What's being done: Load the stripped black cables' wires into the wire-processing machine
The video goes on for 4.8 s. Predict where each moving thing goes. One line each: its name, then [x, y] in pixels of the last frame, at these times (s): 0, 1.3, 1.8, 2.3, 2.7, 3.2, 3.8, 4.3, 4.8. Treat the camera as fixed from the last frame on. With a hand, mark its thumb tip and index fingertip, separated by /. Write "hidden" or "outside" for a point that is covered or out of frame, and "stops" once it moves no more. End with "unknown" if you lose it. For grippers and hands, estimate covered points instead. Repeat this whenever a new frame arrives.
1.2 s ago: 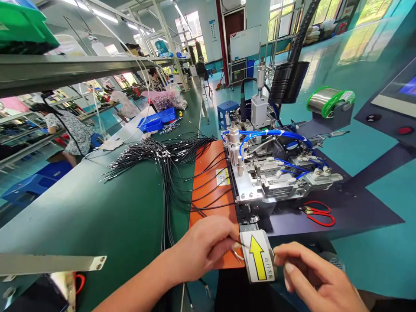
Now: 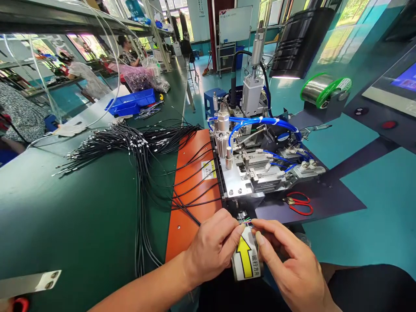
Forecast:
left hand: [239, 230]/[238, 240] [243, 234]/[240, 242] [242, 236]/[238, 242] [242, 234]/[236, 240] [243, 236]/[234, 242] [244, 237]/[232, 244] [243, 235]/[233, 242] [242, 233]/[240, 231] [229, 224]/[242, 220]
right hand: [260, 240]/[253, 224] [252, 230]/[246, 224] [251, 229]/[247, 233] [256, 232]/[251, 230] [256, 226]/[252, 228] [266, 217]/[267, 224] [254, 223]/[252, 230] [254, 219]/[255, 230] [250, 209]/[251, 219]

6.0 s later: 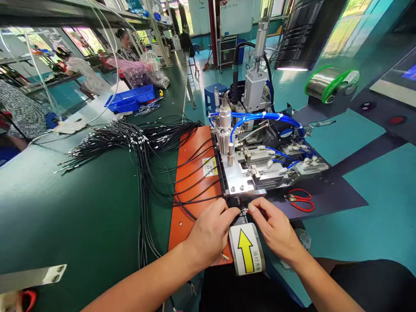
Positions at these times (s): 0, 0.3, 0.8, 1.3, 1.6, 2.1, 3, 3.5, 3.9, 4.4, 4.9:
black cable with stripped wires: [188, 203] [189, 202] [189, 202] [188, 203] [188, 203] [189, 203] [189, 203] [188, 203] [188, 203] [198, 203] [198, 203]
black cable with stripped wires: [188, 212] [188, 212] [188, 212] [188, 212] [188, 212] [188, 212] [188, 212] [188, 212] [188, 212] [205, 234] [193, 205]
left hand: [230, 220]/[240, 215] [231, 220]/[240, 215] [232, 220]/[238, 216] [233, 223]/[238, 218] [233, 222]/[238, 217] [233, 218]/[240, 216] [231, 222]/[237, 215] [228, 221]/[230, 221] [225, 222]/[230, 217] [202, 235]/[203, 242] [232, 226]/[235, 231]
right hand: [251, 206]/[251, 215] [250, 206]/[251, 216] [249, 205]/[252, 215] [249, 214]/[251, 224] [249, 211]/[251, 219] [253, 206]/[248, 202] [249, 206]/[251, 214] [249, 205]/[251, 215] [253, 204]/[253, 212] [246, 251]/[242, 253] [270, 243]/[267, 243]

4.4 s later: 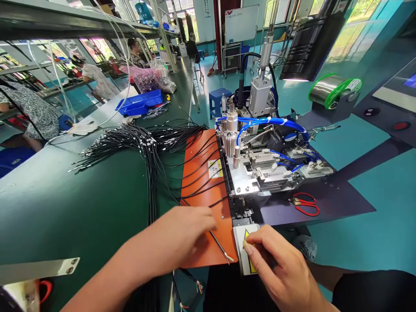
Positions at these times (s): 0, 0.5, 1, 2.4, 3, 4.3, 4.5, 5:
black cable with stripped wires: [211, 232] [201, 204] stops
left hand: [209, 233]/[210, 239] [238, 224]/[242, 229] [249, 228]/[255, 226] [249, 227]/[248, 230] stops
right hand: [252, 249]/[248, 251] [275, 244]/[273, 244] [277, 234]/[273, 228] [258, 219]/[255, 225] [269, 227]/[262, 218] [266, 211]/[265, 218] [262, 215]/[260, 219] [259, 215]/[258, 225]

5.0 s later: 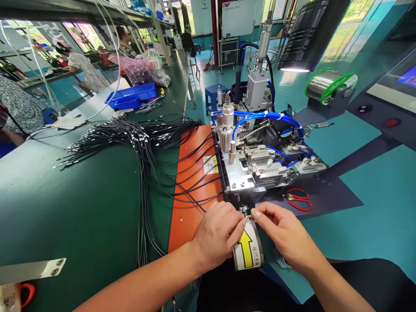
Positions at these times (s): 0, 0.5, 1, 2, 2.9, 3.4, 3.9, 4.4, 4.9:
left hand: [244, 222]/[241, 226] [243, 222]/[240, 225] [234, 217]/[241, 214] [232, 214]/[239, 212] [231, 214]/[237, 213] [232, 216]/[238, 212] stops
right hand: [253, 211]/[253, 221] [253, 212]/[253, 221] [252, 205]/[253, 215] [250, 203]/[250, 212] [249, 201]/[251, 211] [249, 202]/[250, 213] [252, 202]/[252, 210] [250, 206]/[251, 215] [248, 202]/[243, 204]

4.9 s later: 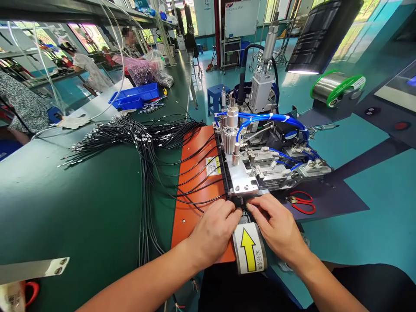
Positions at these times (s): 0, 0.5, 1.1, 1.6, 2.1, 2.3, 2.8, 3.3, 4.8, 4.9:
bundle of black cables: [145, 193] [145, 193] [145, 193] [145, 193] [146, 197] [148, 192] [151, 183] [149, 193] [154, 192] [154, 192]
black cable with stripped wires: hidden hidden hidden hidden hidden hidden [175, 241] [177, 196] [199, 205] [199, 205]
left hand: [236, 220]/[241, 214] [236, 221]/[241, 212] [232, 216]/[235, 215] [192, 213]/[198, 211] [154, 217]/[144, 204] [161, 204]/[152, 205] [170, 192]/[160, 205] [214, 222]/[220, 215] [247, 223]/[247, 223] [248, 223]/[247, 224]
right hand: [251, 204]/[247, 206] [254, 205]/[252, 211] [256, 203]/[255, 210] [282, 230]/[278, 223] [241, 266]/[235, 268] [212, 270]/[205, 263] [200, 266]/[196, 249] [230, 225]/[221, 221] [266, 228]/[262, 219] [267, 229]/[262, 219]

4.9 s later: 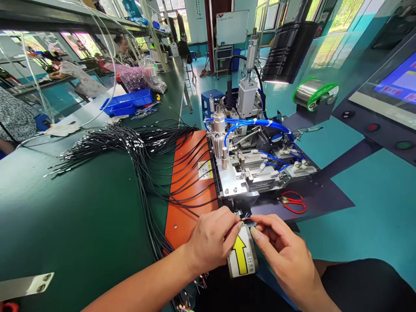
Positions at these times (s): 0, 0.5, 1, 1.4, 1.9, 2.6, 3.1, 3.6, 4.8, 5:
left hand: [238, 226]/[238, 227] [238, 226]/[238, 227] [237, 226]/[237, 226] [238, 226]/[237, 228] [238, 225]/[238, 224] [221, 219]/[233, 214] [221, 219]/[232, 214] [222, 218]/[231, 215] [226, 222]/[233, 216] [226, 222]/[233, 215]
right hand: [256, 231]/[253, 221] [261, 235]/[256, 215] [255, 230]/[250, 223] [249, 211]/[251, 225] [248, 211]/[247, 221] [245, 209]/[244, 216] [245, 208]/[243, 216] [243, 207]/[243, 216] [244, 211]/[245, 222] [245, 212]/[246, 222]

